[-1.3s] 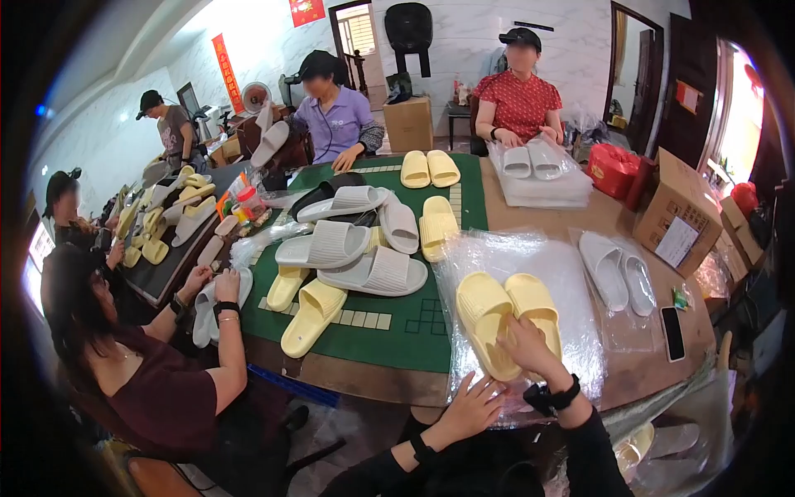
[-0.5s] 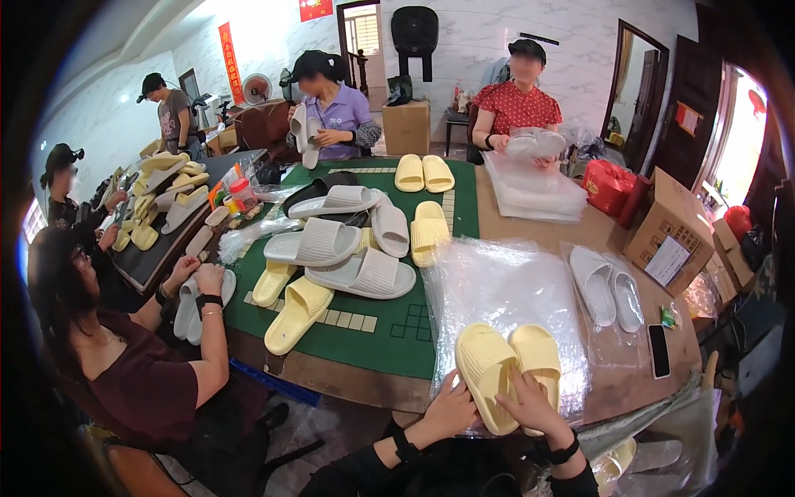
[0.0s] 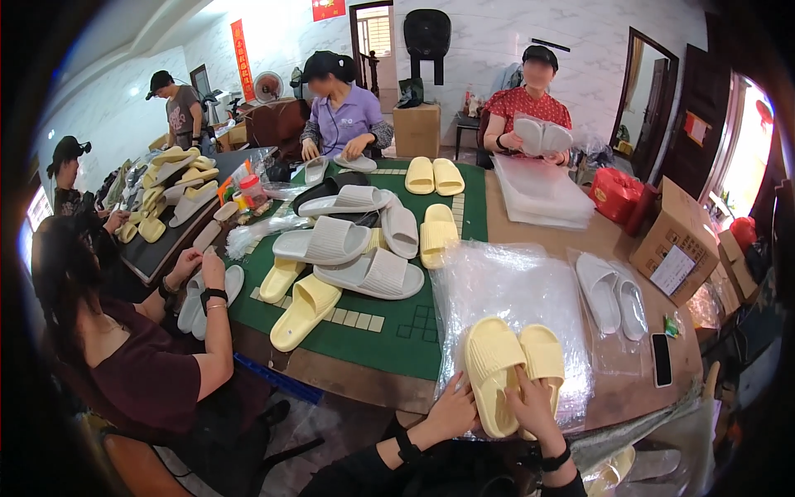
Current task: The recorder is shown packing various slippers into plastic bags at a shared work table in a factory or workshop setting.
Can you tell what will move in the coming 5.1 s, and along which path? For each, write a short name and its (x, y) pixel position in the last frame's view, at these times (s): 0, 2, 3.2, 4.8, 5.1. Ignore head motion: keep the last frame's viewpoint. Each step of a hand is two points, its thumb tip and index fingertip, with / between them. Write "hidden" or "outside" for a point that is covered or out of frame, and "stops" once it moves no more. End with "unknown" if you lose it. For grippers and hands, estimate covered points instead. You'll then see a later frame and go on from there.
pair of yellow slippers: (513, 370) (508, 357) (506, 341) (494, 338) (496, 340)
left hand: (482, 413)/(484, 393) (464, 409)/(480, 395) (475, 413)/(458, 368) (457, 400)/(467, 373) (457, 399)/(470, 373)
right hand: (505, 392)/(518, 366) (495, 380)/(509, 355) (490, 372)/(508, 349) (489, 400)/(496, 381) (499, 398)/(514, 374)

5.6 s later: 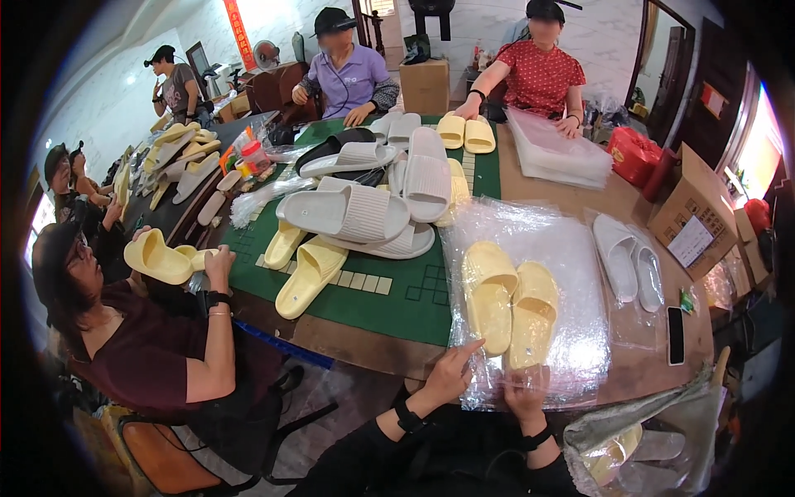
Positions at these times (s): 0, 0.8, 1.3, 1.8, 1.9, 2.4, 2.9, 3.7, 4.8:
pair of yellow slippers: (511, 303) (510, 299) (511, 285) stops
right hand: (508, 374)/(514, 373) (510, 369)/(513, 366) (508, 360)/(518, 338) (502, 358)/(507, 359) (495, 358)/(499, 361) (494, 362)/(497, 364) (492, 359)/(495, 361) (490, 360)/(493, 356) (487, 359)/(491, 336)

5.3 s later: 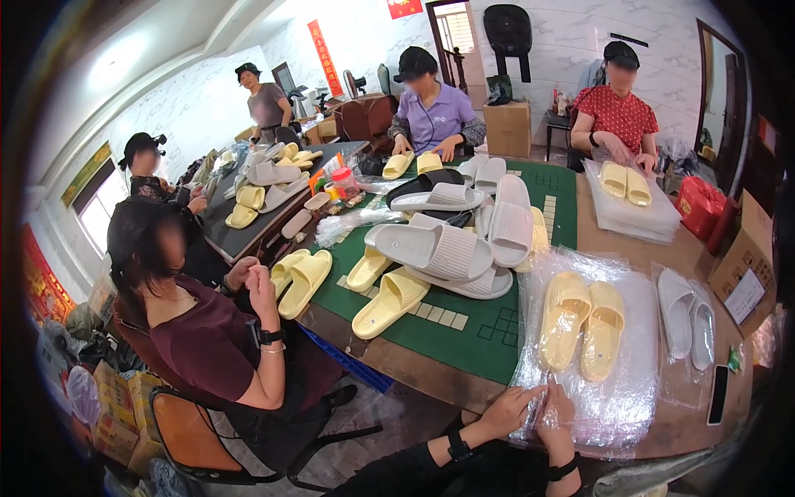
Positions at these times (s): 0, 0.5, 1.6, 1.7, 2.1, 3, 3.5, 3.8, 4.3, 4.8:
right hand: (545, 399)/(550, 381) (544, 399)/(548, 386) (586, 396)/(593, 382) (586, 395)/(594, 383) (581, 394)/(592, 382) (577, 397)/(588, 385) (576, 399)/(589, 382) (575, 399)/(591, 379) (546, 402)/(552, 385) (543, 405)/(552, 382)

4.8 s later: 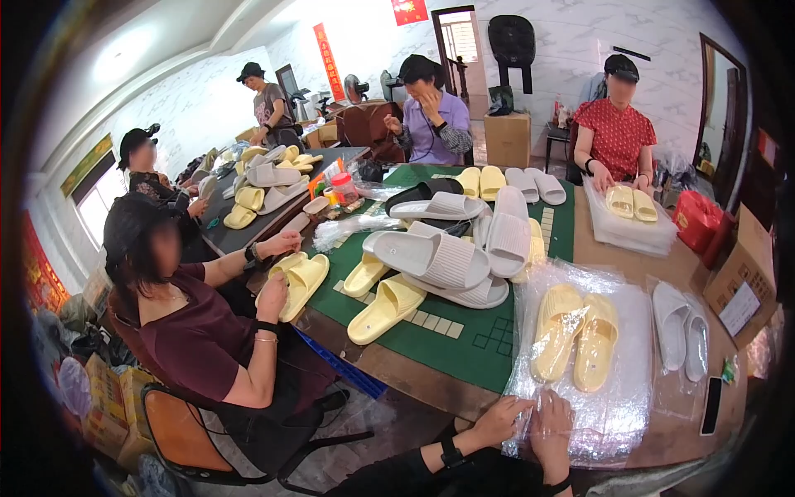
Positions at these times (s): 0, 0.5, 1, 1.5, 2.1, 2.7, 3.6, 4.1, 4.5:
pair of yellow slippers: (575, 337) (575, 337) (575, 337) (575, 337) (572, 377) (591, 376) (708, 275) (687, 321) (687, 321)
clear plastic bag: (578, 355) (578, 357) (578, 358) (576, 361) (573, 384) (596, 397) (722, 293) (682, 337) (682, 337)
left hand: (525, 416)/(534, 401) (528, 414)/(536, 402) (532, 418)/(539, 402) (533, 427)/(550, 404) (537, 423)/(532, 378) (526, 419)/(535, 407) (529, 417)/(537, 411) (534, 420)/(541, 411) (532, 462)/(548, 439)
right hand: (537, 414)/(546, 392) (518, 451)/(517, 448) (537, 427)/(526, 424) (543, 420)/(532, 425) (550, 448)/(546, 450) (577, 470)/(571, 457) (724, 324)/(723, 310) (639, 408)/(649, 392) (558, 429)/(568, 410)

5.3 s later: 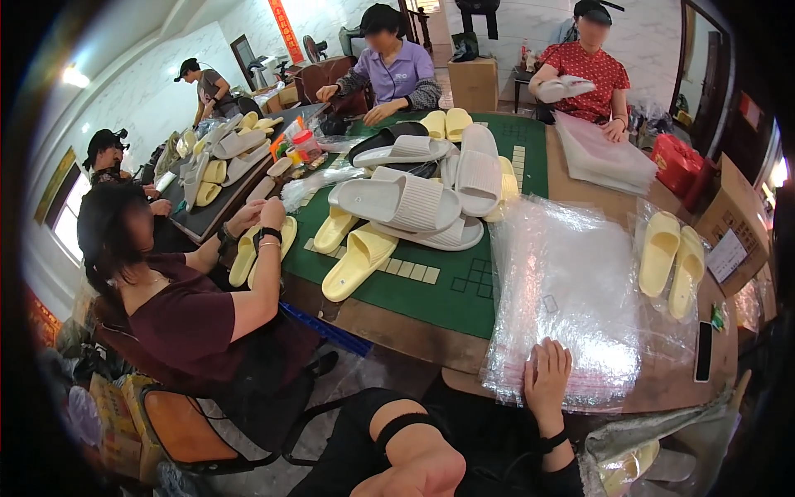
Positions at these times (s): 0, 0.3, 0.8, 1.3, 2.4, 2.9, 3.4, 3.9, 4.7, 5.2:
left hand: outside outside outside outside (386, 418)/(396, 417) (371, 466)/(379, 466) (359, 455)/(362, 454) (386, 409)/(387, 410) unknown

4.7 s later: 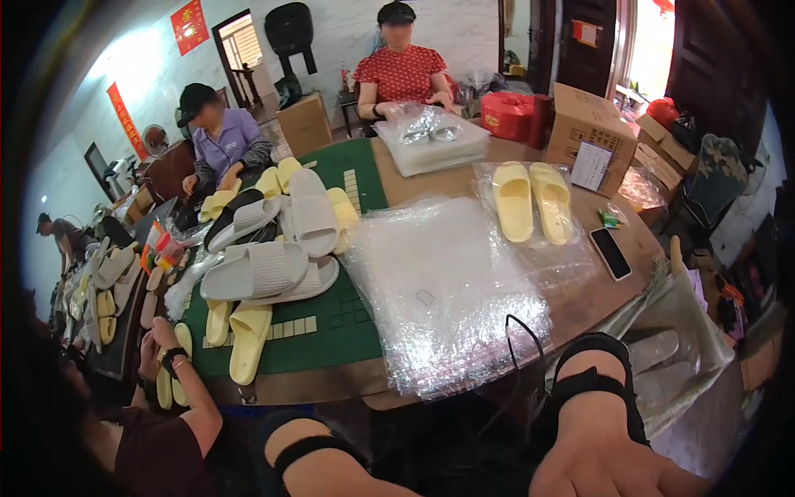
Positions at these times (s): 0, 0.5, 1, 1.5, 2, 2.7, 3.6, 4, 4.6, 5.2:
pair of grey slippers: (283, 245) (283, 245) (283, 245) (308, 262) (376, 301) (371, 303) (406, 296) (420, 295) stops

